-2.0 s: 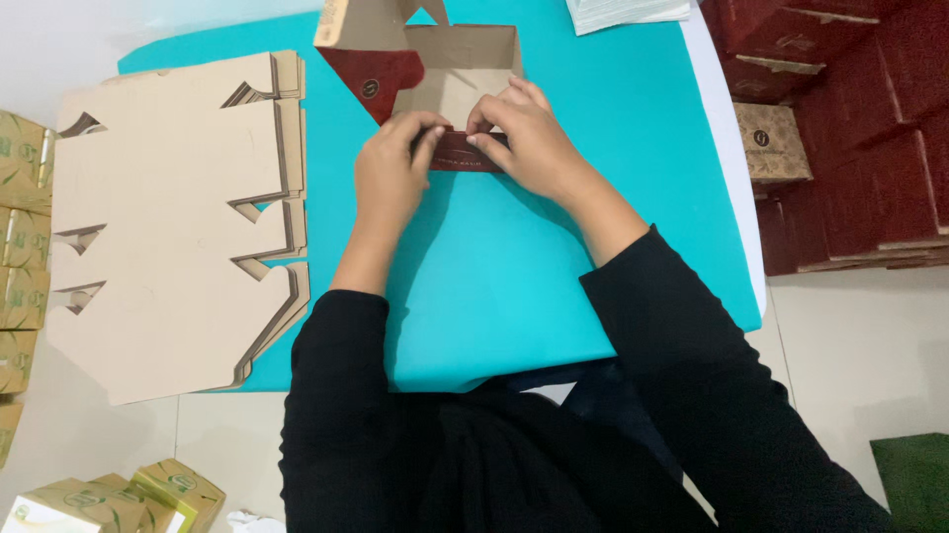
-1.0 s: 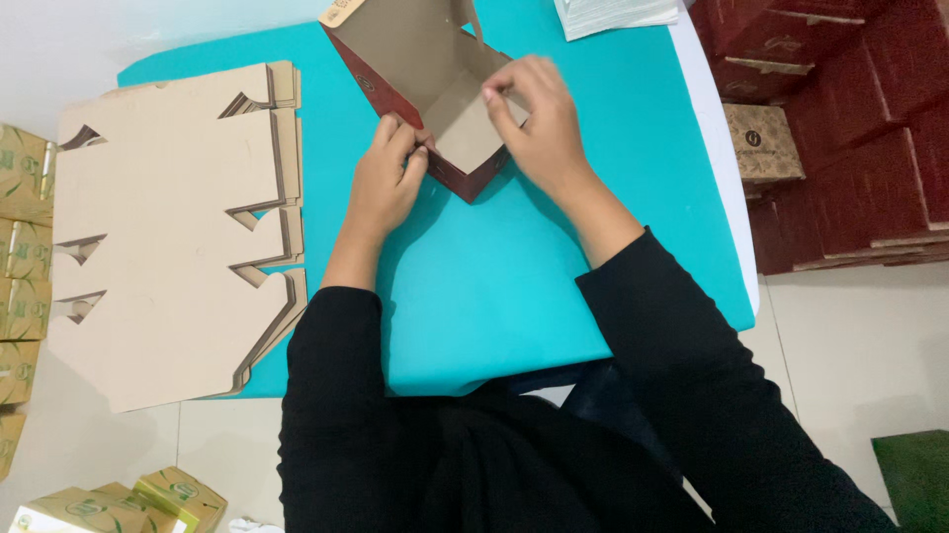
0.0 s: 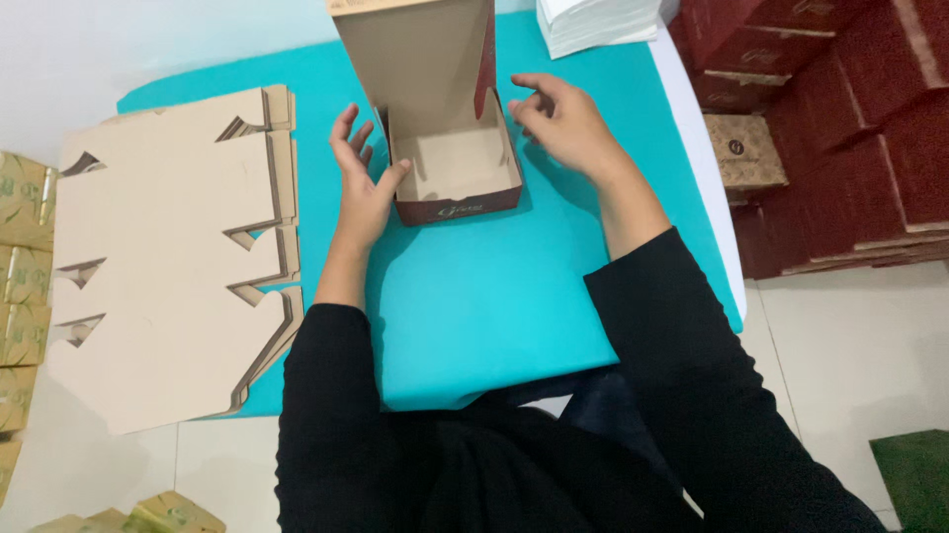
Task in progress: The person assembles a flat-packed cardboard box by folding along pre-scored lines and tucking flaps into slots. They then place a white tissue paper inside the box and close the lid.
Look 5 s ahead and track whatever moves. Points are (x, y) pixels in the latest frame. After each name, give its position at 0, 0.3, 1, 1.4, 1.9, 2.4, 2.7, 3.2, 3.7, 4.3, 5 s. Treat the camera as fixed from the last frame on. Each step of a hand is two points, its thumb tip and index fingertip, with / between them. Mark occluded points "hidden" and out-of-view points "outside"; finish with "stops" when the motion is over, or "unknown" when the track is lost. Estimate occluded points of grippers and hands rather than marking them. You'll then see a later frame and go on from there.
maroon cardboard box with patterned tan lid: (445, 133) (456, 128) (460, 136) (459, 137) (457, 136) (458, 120) (458, 134) (459, 135) (465, 143) stops
white tissue sheet: hidden outside outside outside (550, 22) (427, 161) (452, 169) (454, 178) (471, 179) stops
left hand: (404, 160)/(355, 111) (413, 173)/(388, 109) (409, 179)/(392, 117) (412, 179)/(393, 117) (408, 176)/(389, 113) (410, 152)/(378, 110) (415, 174)/(373, 107) (420, 175)/(383, 107) (392, 111)/(361, 65) (425, 138)/(384, 78) (415, 135)/(380, 78)
right hand: (511, 103)/(511, 78) (606, 7)/outside outside outside outside (452, 140)/(425, 124) (475, 186)/(486, 172) (470, 171)/(492, 183) (514, 92)/(530, 28) (531, 113)/(529, 64) (532, 112)/(533, 65)

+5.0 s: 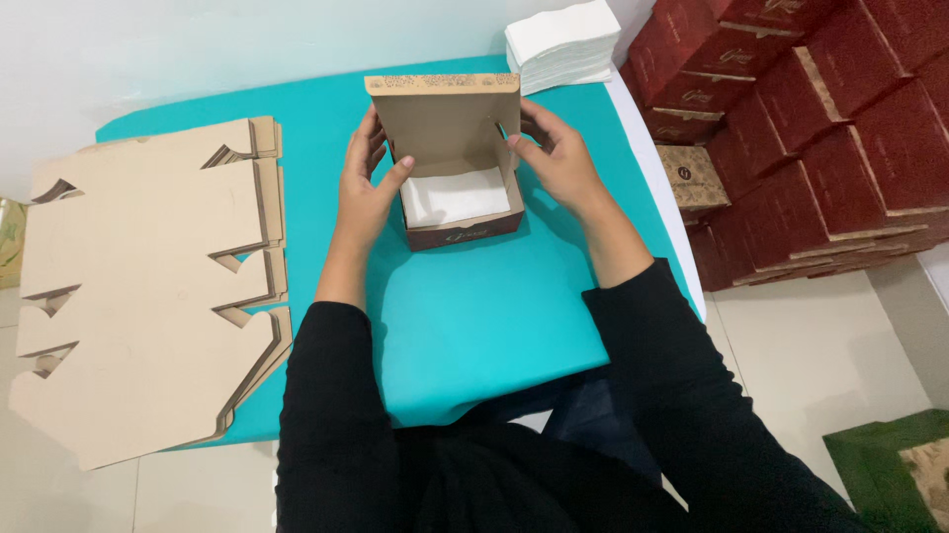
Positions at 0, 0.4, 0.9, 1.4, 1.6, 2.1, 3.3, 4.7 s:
left hand: (406, 158)/(373, 106) (406, 158)/(372, 106) (406, 157)/(374, 105) (404, 156)/(372, 105) (404, 157)/(372, 106) (415, 161)/(389, 104) (378, 153)/(376, 114) (398, 195)/(374, 130)
right hand: (511, 138)/(510, 98) (514, 138)/(512, 101) (514, 138)/(514, 100) (513, 139)/(512, 101) (514, 141)/(511, 103) (502, 175)/(503, 117) (511, 163)/(511, 119) (511, 175)/(504, 121)

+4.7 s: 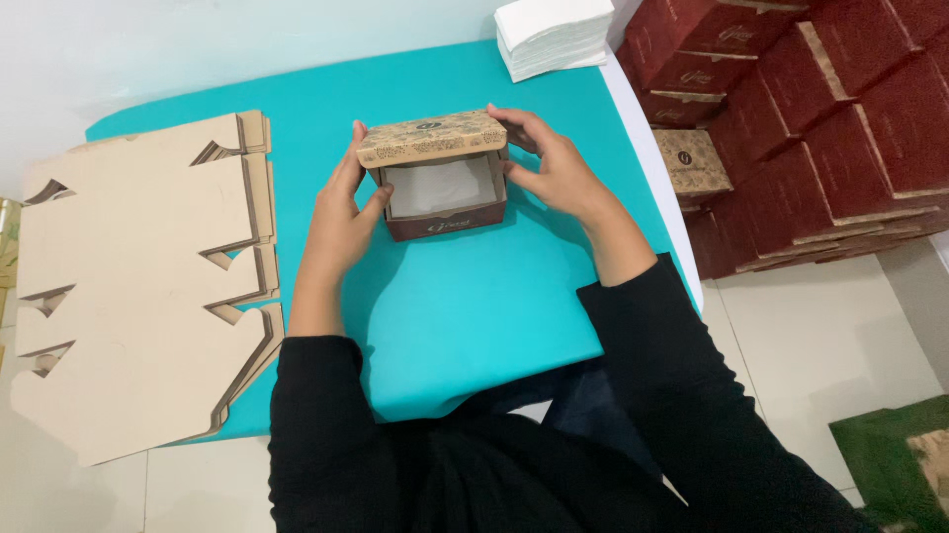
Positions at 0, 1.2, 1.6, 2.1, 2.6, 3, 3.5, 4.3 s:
left hand: (387, 188)/(359, 122) (368, 202)/(368, 130) (372, 199)/(370, 127) (374, 199)/(368, 130) (372, 195)/(342, 112) (362, 212)/(383, 145) (391, 217)/(391, 174) (388, 212)/(391, 182)
right hand: (501, 165)/(492, 110) (486, 155)/(495, 134) (493, 168)/(494, 124) (495, 173)/(499, 143) (489, 164)/(498, 104) (492, 201)/(469, 133) (491, 203)/(472, 167) (489, 201)/(469, 185)

